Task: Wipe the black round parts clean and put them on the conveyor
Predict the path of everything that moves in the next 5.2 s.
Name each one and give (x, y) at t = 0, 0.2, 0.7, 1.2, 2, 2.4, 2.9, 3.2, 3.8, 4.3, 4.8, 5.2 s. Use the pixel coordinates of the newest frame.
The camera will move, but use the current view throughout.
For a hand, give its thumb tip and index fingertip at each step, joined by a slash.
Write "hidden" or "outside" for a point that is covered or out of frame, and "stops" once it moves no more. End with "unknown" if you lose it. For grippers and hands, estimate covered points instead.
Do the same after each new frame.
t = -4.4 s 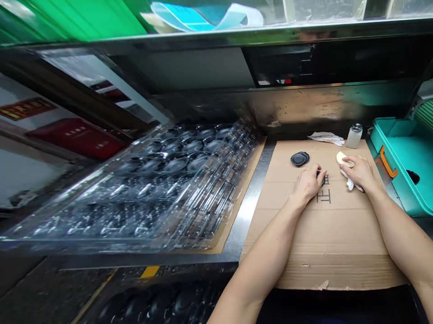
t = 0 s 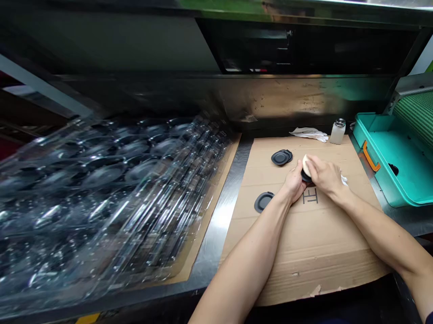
black round plastic part: (306, 176) (309, 172) (306, 166) (305, 168) (301, 173) (302, 166) stops
cream half-round sponge: (306, 166) (313, 160) (307, 173) (307, 177) (302, 168) (327, 152) (330, 155) stops
small white cloth: (344, 180) (344, 180) (344, 180) (344, 180) (344, 180) (336, 176) (325, 170) (334, 142) (339, 118) (334, 108) (281, 171) (283, 173)
left hand: (301, 159)/(312, 161) (301, 157)/(312, 161) (303, 157)/(312, 161) (301, 159)/(311, 162) (297, 159)/(309, 157) (291, 156)/(306, 157) (288, 155)/(300, 152) (290, 155)/(304, 153) (292, 151)/(305, 154) (292, 155)/(305, 153) (290, 155)/(301, 154) (290, 156)/(302, 155)
right hand: (309, 162)/(309, 155) (314, 161)/(314, 154) (308, 167)/(305, 165) (311, 170)/(306, 170) (307, 166)/(306, 158) (327, 151)/(331, 145) (328, 170)/(333, 172) (339, 143)/(338, 140) (349, 120)/(347, 121) (343, 112)/(344, 112) (305, 173)/(301, 171) (306, 176)/(300, 174)

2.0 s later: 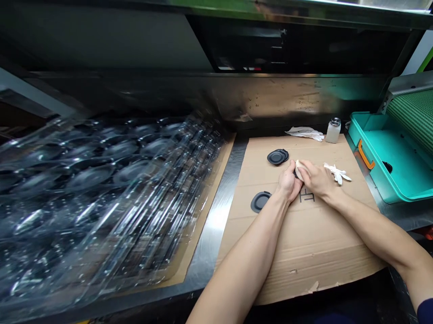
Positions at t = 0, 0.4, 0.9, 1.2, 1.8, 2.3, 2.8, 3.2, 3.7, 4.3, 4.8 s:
black round plastic part: (298, 172) (298, 166) (295, 164) (298, 165) (299, 164) (300, 163) (298, 163) (298, 163) (298, 164) (299, 165) (301, 168)
cream half-round sponge: (298, 167) (323, 151) (326, 154) stops
small white cloth: (338, 173) (330, 171) (321, 168) (330, 141) (335, 117) (332, 108) (287, 168) (287, 172) (292, 171) (292, 169) (298, 158)
left hand: (293, 158)/(305, 156) (287, 156)/(302, 156) (284, 155)/(296, 151) (286, 155)/(300, 152) (288, 151)/(301, 153) (288, 154)/(301, 152) (286, 154)/(297, 153) (286, 155)/(298, 154) (286, 154)/(298, 155) (293, 157)/(303, 157) (294, 158)/(302, 158)
right hand: (303, 165)/(302, 157) (323, 150)/(326, 144) (324, 169)/(329, 171) (334, 142)/(333, 138) (344, 119)/(342, 120) (337, 111)/(338, 111) (301, 172)/(297, 170) (302, 175)/(296, 173) (301, 176)/(296, 173) (300, 171)/(297, 172) (300, 161)/(300, 162)

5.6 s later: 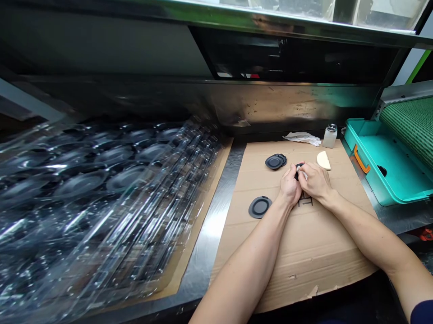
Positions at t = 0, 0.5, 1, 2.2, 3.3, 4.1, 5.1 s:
black round plastic part: (299, 170) (299, 171) (297, 172) (292, 171) (308, 174) (277, 162) hidden
stacked black round parts: (275, 162) (275, 162) (275, 162) (275, 162) (275, 162) (280, 162) (320, 313)
cream half-round sponge: (323, 160) (323, 160) (323, 160) (315, 162) (317, 169) stops
small white cloth: (299, 169) (303, 166) (330, 160) (345, 182) (333, 161) (332, 162) (339, 172)
left hand: (293, 162)/(302, 162) (294, 162)/(302, 163) (288, 162)/(298, 162) (283, 161)/(293, 161) (319, 178)/(308, 160) (287, 168)/(278, 157) outside/(326, 301)
right hand: (300, 172)/(298, 174) (304, 171)/(302, 172) (330, 160)/(329, 161) (315, 169)/(315, 167) (332, 161)/(333, 160) (330, 163)/(332, 162) (414, 251)/(418, 246)

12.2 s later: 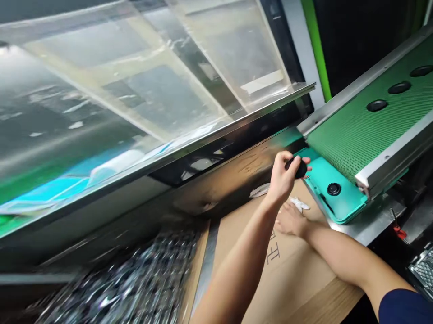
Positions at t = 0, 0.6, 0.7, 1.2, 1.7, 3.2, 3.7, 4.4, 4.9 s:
black round plastic part: (298, 167) (255, 227) (255, 226) (255, 225) (257, 226) (262, 226) (254, 226) (259, 224) (264, 228)
cream half-round sponge: hidden (241, 233) (235, 245) (240, 234) (245, 239) (240, 229) (266, 233) stops
small white cloth: (300, 204) (300, 204) (300, 204) (300, 204) (300, 204) (300, 204) (286, 199) (261, 227) (266, 216)
left hand: (299, 156)/(295, 158) (249, 223)/(256, 219) (248, 223)/(255, 220) (249, 221)/(254, 217) (249, 221)/(258, 216) (255, 220)/(262, 221) (244, 223)/(255, 217) (253, 221)/(261, 216) (256, 220)/(264, 218)

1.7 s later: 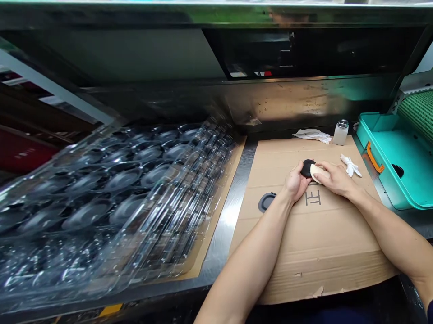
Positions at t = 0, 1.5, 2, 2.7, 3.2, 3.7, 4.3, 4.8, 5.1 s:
black round plastic part: (308, 168) (313, 171) (305, 167) (311, 168) (315, 174) (312, 171) (310, 170) stops
cream half-round sponge: (315, 173) (320, 161) (349, 179) stops
small white cloth: (350, 166) (350, 166) (342, 160) (313, 172) (321, 164) (317, 176) (314, 172) (317, 169) (307, 186)
left hand: (302, 160)/(313, 160) (308, 163)/(317, 167) (296, 159)/(310, 159) (306, 162)/(317, 161) (310, 163)/(320, 166) (305, 163)/(316, 163) (306, 162)/(315, 164) (305, 163)/(314, 166) (301, 162)/(315, 162)
right hand: (317, 175)/(315, 168) (319, 162)/(319, 159) (340, 161)/(341, 160) (316, 172)/(316, 172) (322, 164)/(323, 167) (318, 174)/(318, 176) (315, 173)/(315, 175) (319, 172)/(319, 174) (310, 181)/(313, 188)

